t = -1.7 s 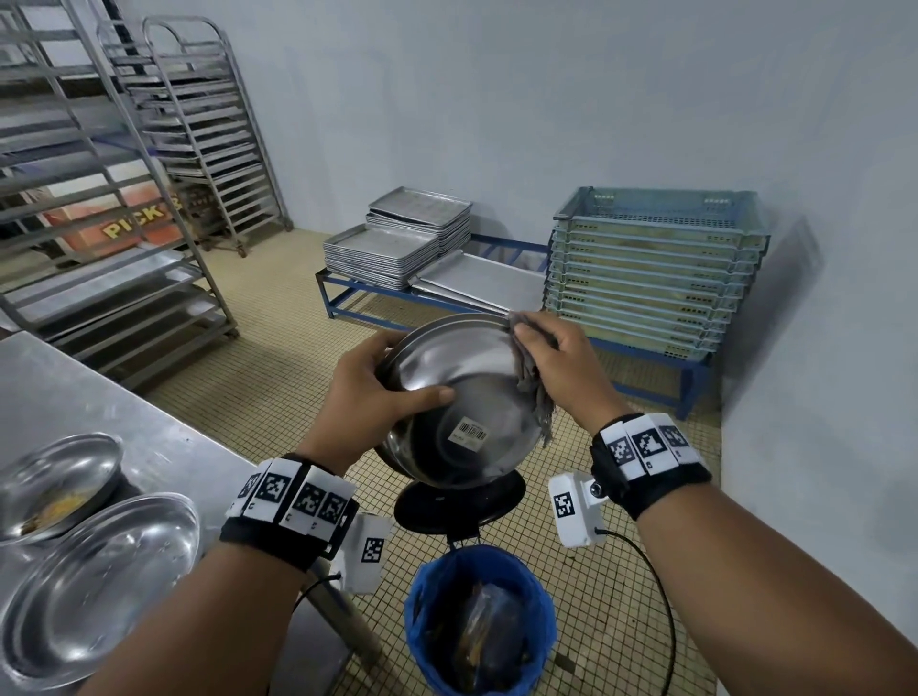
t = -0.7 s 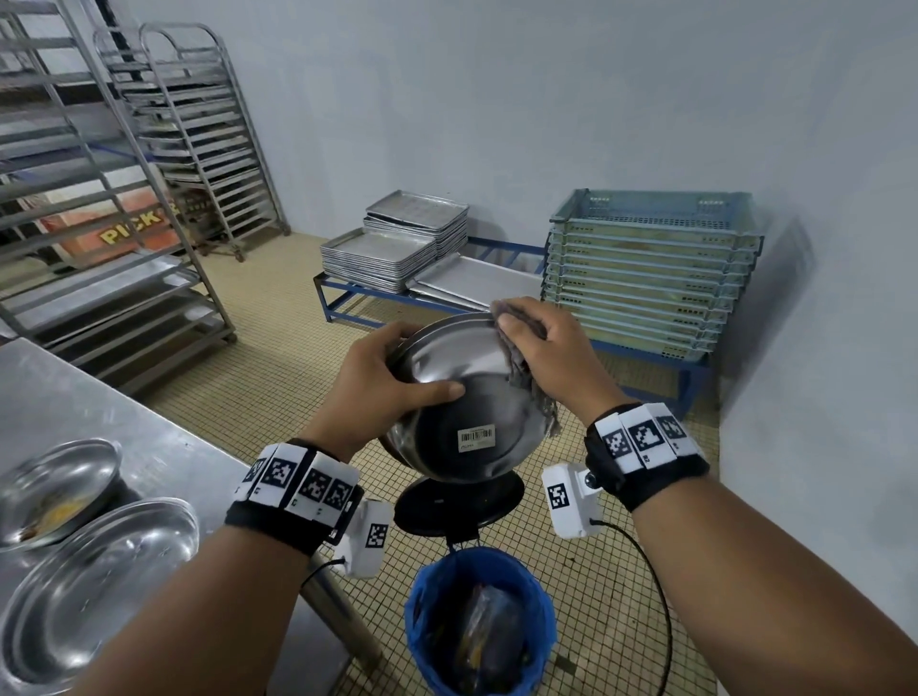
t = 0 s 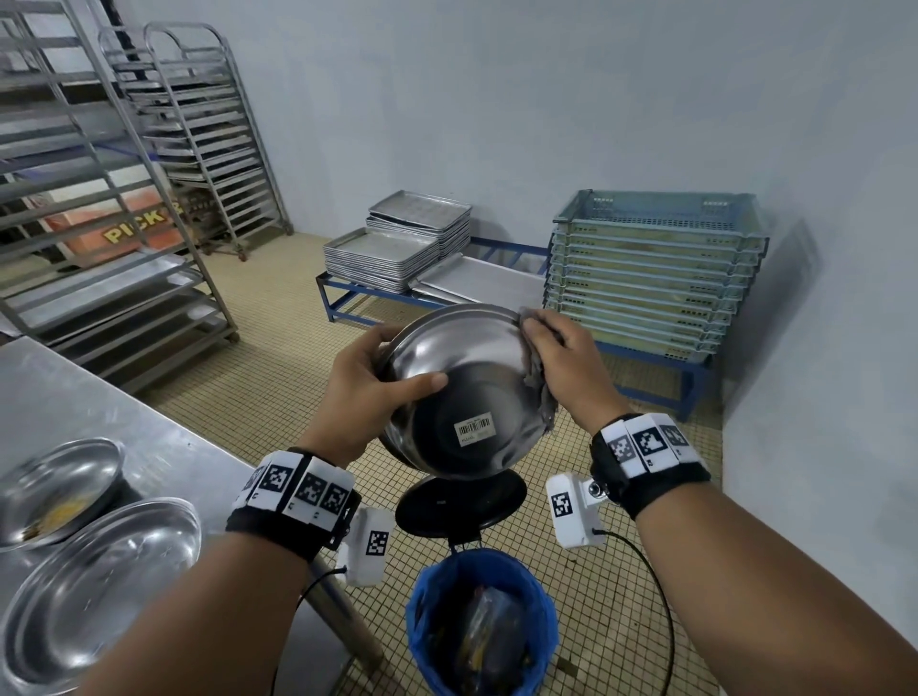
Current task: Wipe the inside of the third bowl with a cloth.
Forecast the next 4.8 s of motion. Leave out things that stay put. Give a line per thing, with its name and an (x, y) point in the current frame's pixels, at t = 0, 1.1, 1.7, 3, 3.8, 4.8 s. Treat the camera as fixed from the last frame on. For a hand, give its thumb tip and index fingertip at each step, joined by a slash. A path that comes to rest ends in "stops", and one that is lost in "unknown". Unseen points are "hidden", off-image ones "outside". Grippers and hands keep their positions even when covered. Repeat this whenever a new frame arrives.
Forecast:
wide shallow steel bowl: (465, 390) (460, 374) (461, 364) (467, 371) stops
gray cloth: (535, 367) (540, 374) (545, 362) (537, 345) (509, 315) (497, 308)
left hand: (447, 385)/(418, 338) (441, 365)/(416, 314) (438, 355)/(407, 309) (447, 373)/(415, 326) (448, 372)/(423, 321) (457, 383)/(441, 315)
right hand: (526, 319)/(511, 316) (534, 310)/(521, 303) (535, 295)/(519, 296) (521, 289)/(505, 287) (505, 298)/(495, 286) (489, 292)/(480, 282)

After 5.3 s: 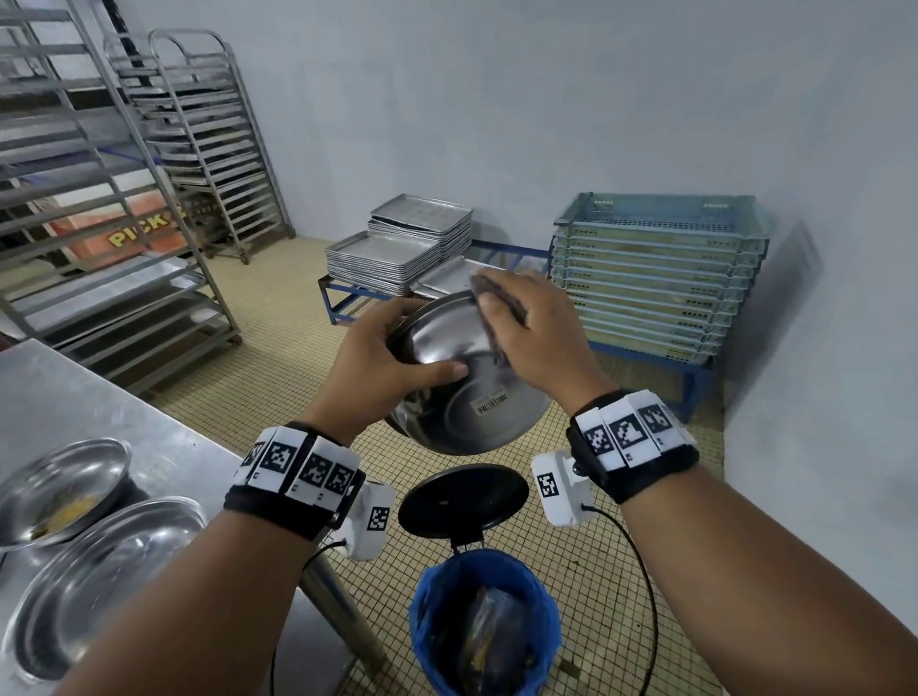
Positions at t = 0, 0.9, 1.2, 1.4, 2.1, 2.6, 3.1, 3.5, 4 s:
wide shallow steel bowl: (468, 375) (459, 374) (463, 375) (460, 365) (465, 385) (465, 385) (469, 386) (455, 366) (429, 394)
gray cloth: (493, 304) (530, 352) (513, 307) (540, 358) (502, 315) (514, 332) (513, 331) (539, 365) (475, 388)
left hand: (466, 374)/(438, 314) (452, 373)/(422, 322) (455, 375)/(427, 322) (438, 361)/(411, 318) (459, 380)/(435, 331) (453, 389)/(426, 335) (452, 395)/(427, 341) (423, 366)/(390, 330) (383, 367)/(389, 376)
right hand: (486, 290)/(478, 269) (527, 302)/(515, 291) (509, 298)/(499, 283) (531, 302)/(517, 300) (498, 311)/(490, 293) (506, 306)/(494, 300) (506, 309)/(495, 302) (532, 304)/(517, 309) (470, 376)/(459, 359)

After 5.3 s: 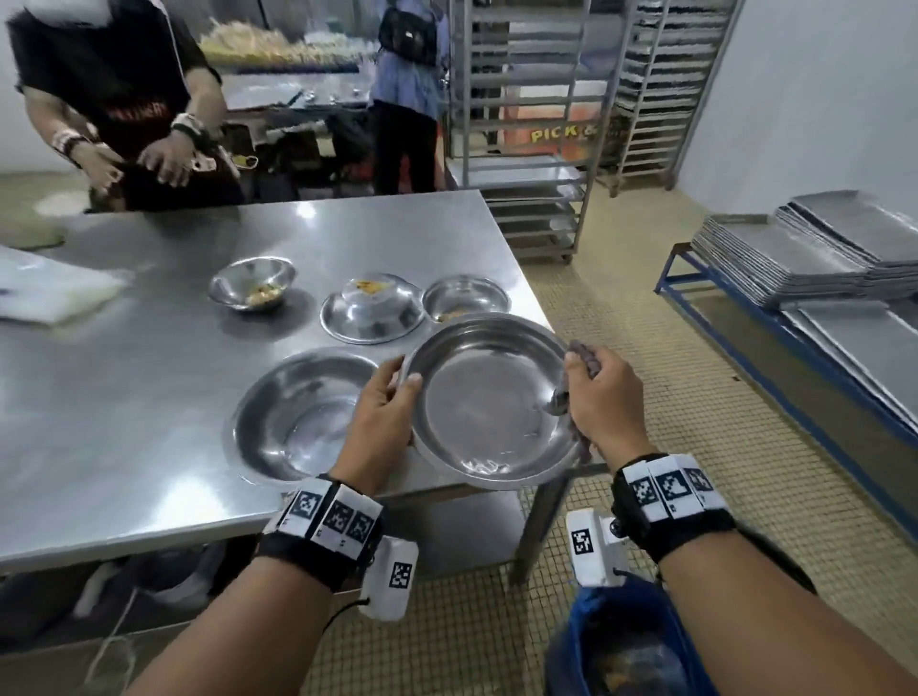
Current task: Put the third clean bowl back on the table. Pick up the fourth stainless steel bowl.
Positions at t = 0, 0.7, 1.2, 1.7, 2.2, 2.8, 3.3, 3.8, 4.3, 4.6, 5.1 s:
wide shallow steel bowl: (491, 399) (273, 351) (196, 335) (156, 349) (182, 371) (199, 363) (199, 363) (199, 363) (199, 363) (199, 363) hidden
small deep steel bowl: (252, 284) (252, 284) (252, 284) (252, 284) (252, 284) (252, 284) (254, 283) (250, 282) (296, 276) (394, 300) (610, 411)
gray cloth: (574, 373) (351, 324) (264, 306) (230, 324) (251, 340) (276, 292) (297, 288) (291, 268) (343, 283) (448, 305) (688, 440)
left hand: (416, 374)/(425, 357) (203, 351)/(210, 338) (119, 342)/(116, 323) (100, 348)/(103, 341) (131, 364)/(139, 362) (179, 304)/(174, 306) (224, 305)/(225, 308) (198, 283)/(206, 272) (239, 249)/(246, 239) (347, 265)/(355, 253) (577, 358)/(592, 345)
right hand: (572, 352)/(566, 357) (342, 301)/(341, 303) (247, 299)/(247, 290) (209, 319)/(215, 314) (240, 341)/(244, 338) (263, 278)/(270, 277) (289, 278)/(294, 288) (282, 251)/(286, 253) (335, 252)/(346, 250) (445, 275)/(455, 273) (688, 419)/(701, 407)

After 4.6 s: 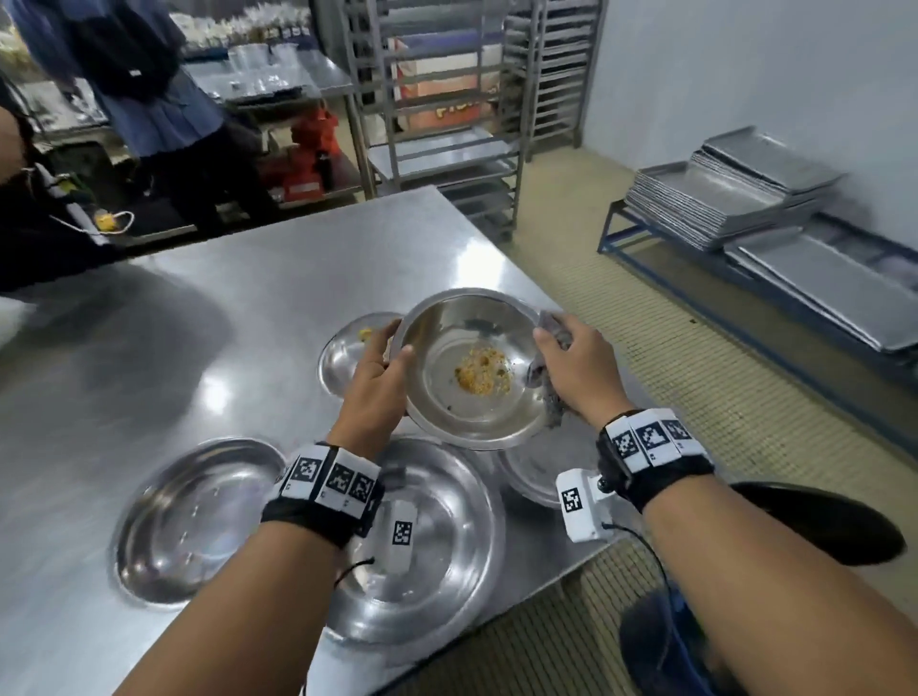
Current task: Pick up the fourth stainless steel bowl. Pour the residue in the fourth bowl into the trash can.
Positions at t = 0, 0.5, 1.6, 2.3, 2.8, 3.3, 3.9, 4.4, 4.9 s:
small deep steel bowl: (472, 367) (781, 450) outside outside outside outside outside outside outside
gray cloth: (548, 362) (882, 466) outside outside outside outside outside outside outside
left hand: (412, 341)/(413, 320) (744, 402)/(756, 382) (898, 507)/outside outside outside outside outside outside outside
right hand: (540, 327)/(541, 317) (882, 445)/(878, 424) outside outside outside outside outside outside outside

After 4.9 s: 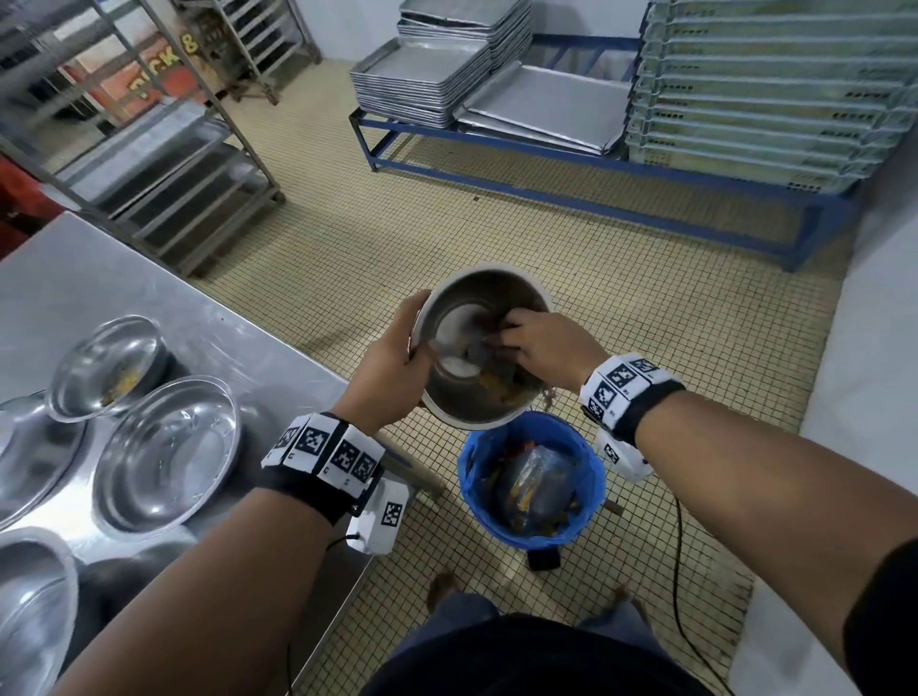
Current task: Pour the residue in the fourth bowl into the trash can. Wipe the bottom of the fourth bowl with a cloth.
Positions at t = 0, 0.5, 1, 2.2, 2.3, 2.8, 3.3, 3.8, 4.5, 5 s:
small deep steel bowl: (480, 347) (491, 337) (492, 348) (492, 342) (491, 344) (480, 346) (450, 324) (464, 319) stops
gray cloth: (491, 350) (495, 360) (504, 369) (497, 380) (502, 382) (512, 337) (497, 384) (474, 337) (463, 292) (443, 354)
left hand: (432, 336)/(435, 289) (443, 330)/(445, 281) (440, 354)/(440, 299) (437, 351)/(443, 293) (436, 351)/(443, 295) (424, 353)/(434, 296) (395, 343)/(391, 283) (408, 348)/(399, 283) (420, 341)/(411, 274) (404, 334)/(403, 264)
right hand: (505, 347)/(492, 345) (501, 356)/(485, 352) (509, 363)/(495, 362) (495, 381)/(480, 381) (504, 383)/(490, 386) (519, 343)/(511, 337) (502, 385)/(487, 373) (476, 331)/(480, 331) (481, 288)/(473, 272) (453, 369)/(438, 344)

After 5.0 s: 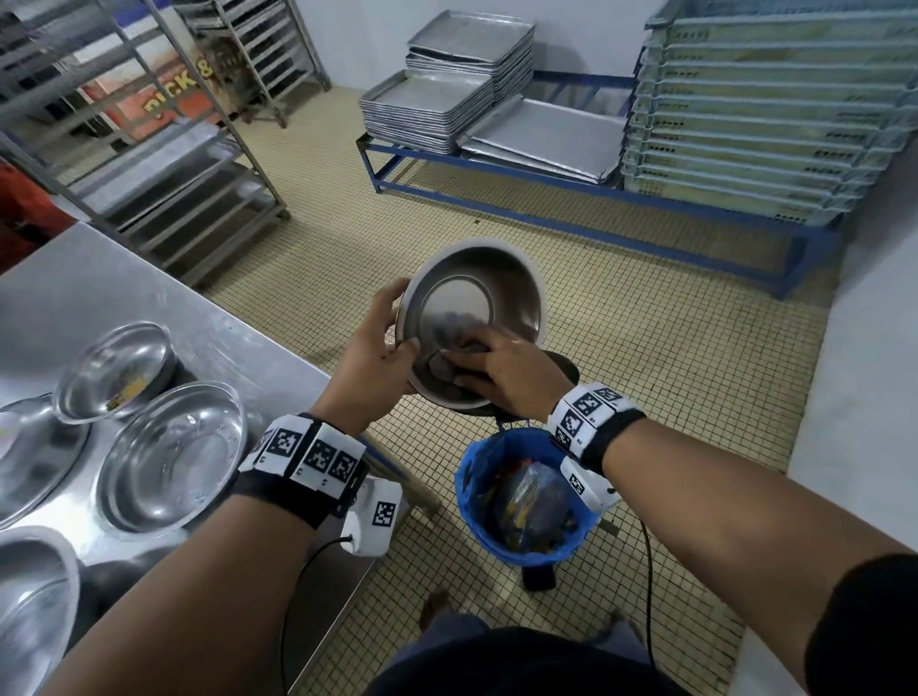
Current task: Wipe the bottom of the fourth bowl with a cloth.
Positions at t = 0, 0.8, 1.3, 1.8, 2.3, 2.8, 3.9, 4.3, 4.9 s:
small deep steel bowl: (470, 324) (457, 307) (454, 245) (468, 250) (457, 268) (469, 284) (464, 318) (460, 329) (441, 313)
gray cloth: (448, 363) (481, 292) (489, 308) (495, 225) (504, 322) (509, 216) (462, 213) (466, 228) (492, 238)
left hand: (413, 342)/(414, 276) (404, 324)/(405, 254) (382, 284)/(379, 203) (401, 273)/(402, 193) (393, 289)/(396, 210) (402, 307)/(409, 231) (392, 319)/(396, 252) (384, 326)/(385, 262) (369, 256)/(375, 229)
right hand: (457, 377)/(443, 354) (499, 304)/(490, 286) (498, 320)/(488, 307) (514, 243)/(508, 210) (519, 344)/(507, 316) (528, 241)/(518, 208) (467, 228)/(479, 187) (461, 238)/(465, 198) (480, 230)/(485, 202)

